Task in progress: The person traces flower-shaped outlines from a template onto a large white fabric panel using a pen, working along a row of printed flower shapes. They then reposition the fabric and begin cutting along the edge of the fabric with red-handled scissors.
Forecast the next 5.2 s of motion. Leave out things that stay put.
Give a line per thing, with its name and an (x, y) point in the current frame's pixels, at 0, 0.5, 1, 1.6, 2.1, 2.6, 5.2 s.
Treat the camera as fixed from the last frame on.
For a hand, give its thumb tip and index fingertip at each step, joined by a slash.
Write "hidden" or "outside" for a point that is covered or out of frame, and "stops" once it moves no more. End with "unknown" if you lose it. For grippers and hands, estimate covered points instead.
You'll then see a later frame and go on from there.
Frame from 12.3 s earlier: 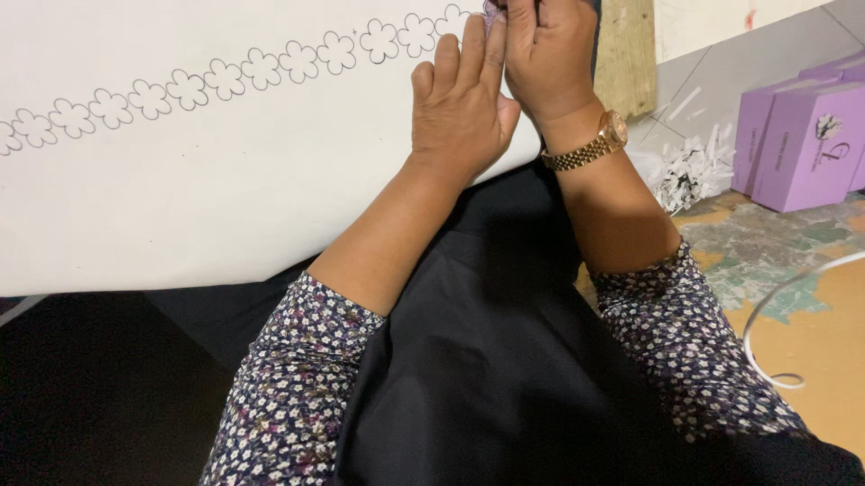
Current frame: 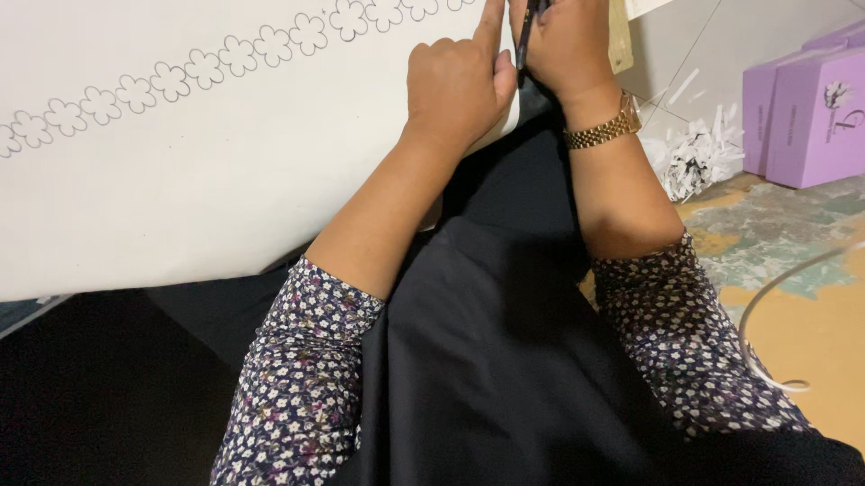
large white fabric panel with flower outlines: (243, 101) (243, 101) (185, 113) (165, 128) (155, 105) (136, 90) (237, 70)
black pen: (526, 34) outside outside (532, 21) outside outside hidden
left hand: (503, 56)/outside (428, 93)/(419, 53) (210, 141)/(117, 121) (230, 165)/(159, 143) (228, 114)/(134, 84) (187, 108)/(116, 86) outside

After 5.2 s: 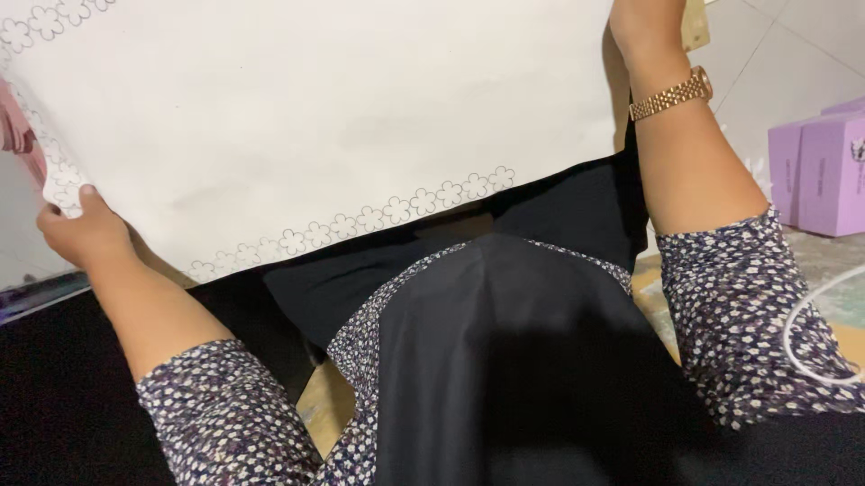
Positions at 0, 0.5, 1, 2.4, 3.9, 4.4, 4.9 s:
large white fabric panel with flower outlines: (324, 81) (317, 81) (319, 128) (346, 171) (415, 164) (360, 107) (430, 79)
black pen: hidden hidden hidden (649, 55) hidden (694, 85) (743, 206)
left hand: (82, 180)/(36, 195) (69, 228)/(75, 236) (94, 285)/(97, 287) (198, 328)/(193, 315) (268, 355)/(277, 339) (430, 305)/(431, 281) (551, 307)/(528, 282)

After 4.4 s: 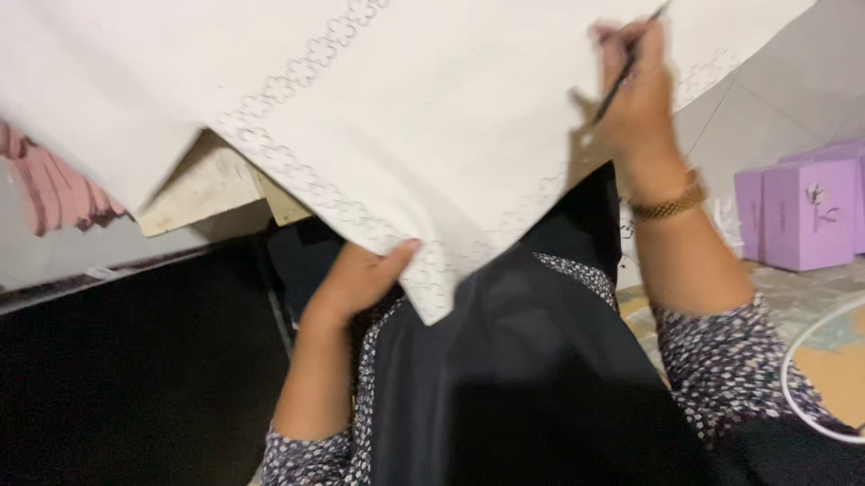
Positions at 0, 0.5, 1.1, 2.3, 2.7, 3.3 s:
large white fabric panel with flower outlines: (365, 74) (421, 71) (420, 91) (408, 155) (355, 147) (322, 248)
black pen: (620, 74) (673, 192) (678, 182) (674, 212) (674, 144) (562, 209)
small purple flower template: hidden (678, 179) (690, 164) (685, 198) (639, 194) (576, 187)
left hand: (412, 248)/(414, 233) (516, 265)/(498, 250) (338, 159)/(361, 155) (352, 279)/(360, 258) (200, 243)/(216, 209) (189, 404)/(191, 369)
right hand: (611, 51)/(623, 49) (671, 173)/(664, 171) (679, 161)/(686, 161) (675, 199)/(684, 201) (673, 123)/(681, 115) (566, 185)/(573, 172)

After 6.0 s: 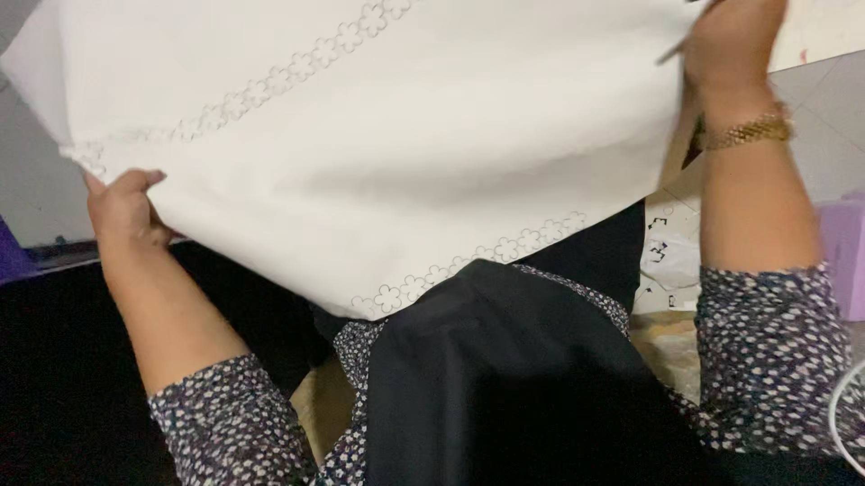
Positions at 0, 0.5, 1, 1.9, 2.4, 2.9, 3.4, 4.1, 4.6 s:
large white fabric panel with flower outlines: (365, 101) (577, 115) (266, 202) (235, 200) (230, 200) (236, 203) (262, 217) (315, 205) (309, 215)

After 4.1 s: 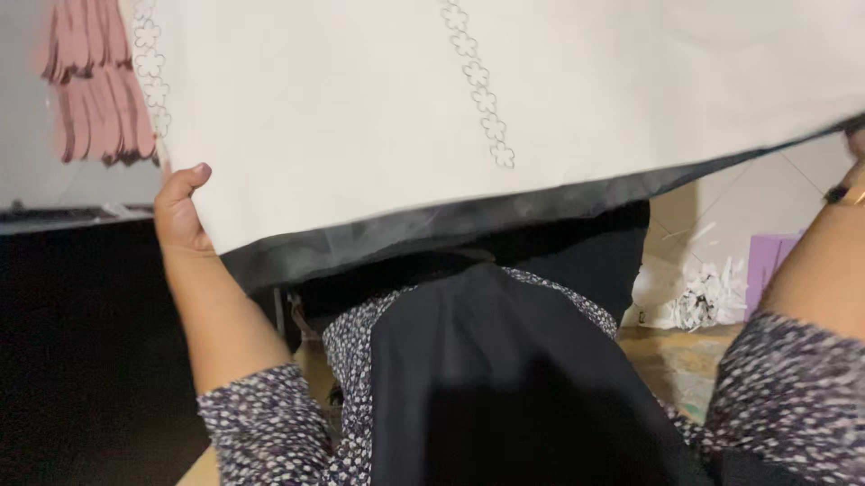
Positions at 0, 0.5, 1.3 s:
large white fabric panel with flower outlines: (453, 81) (429, 103) (426, 151)
left hand: (203, 168)/(203, 128) (206, 250)/(158, 234) (361, 254)/(375, 222)
right hand: (810, 76)/(821, 67) (803, 128)/(807, 121) (652, 199)/(646, 180)

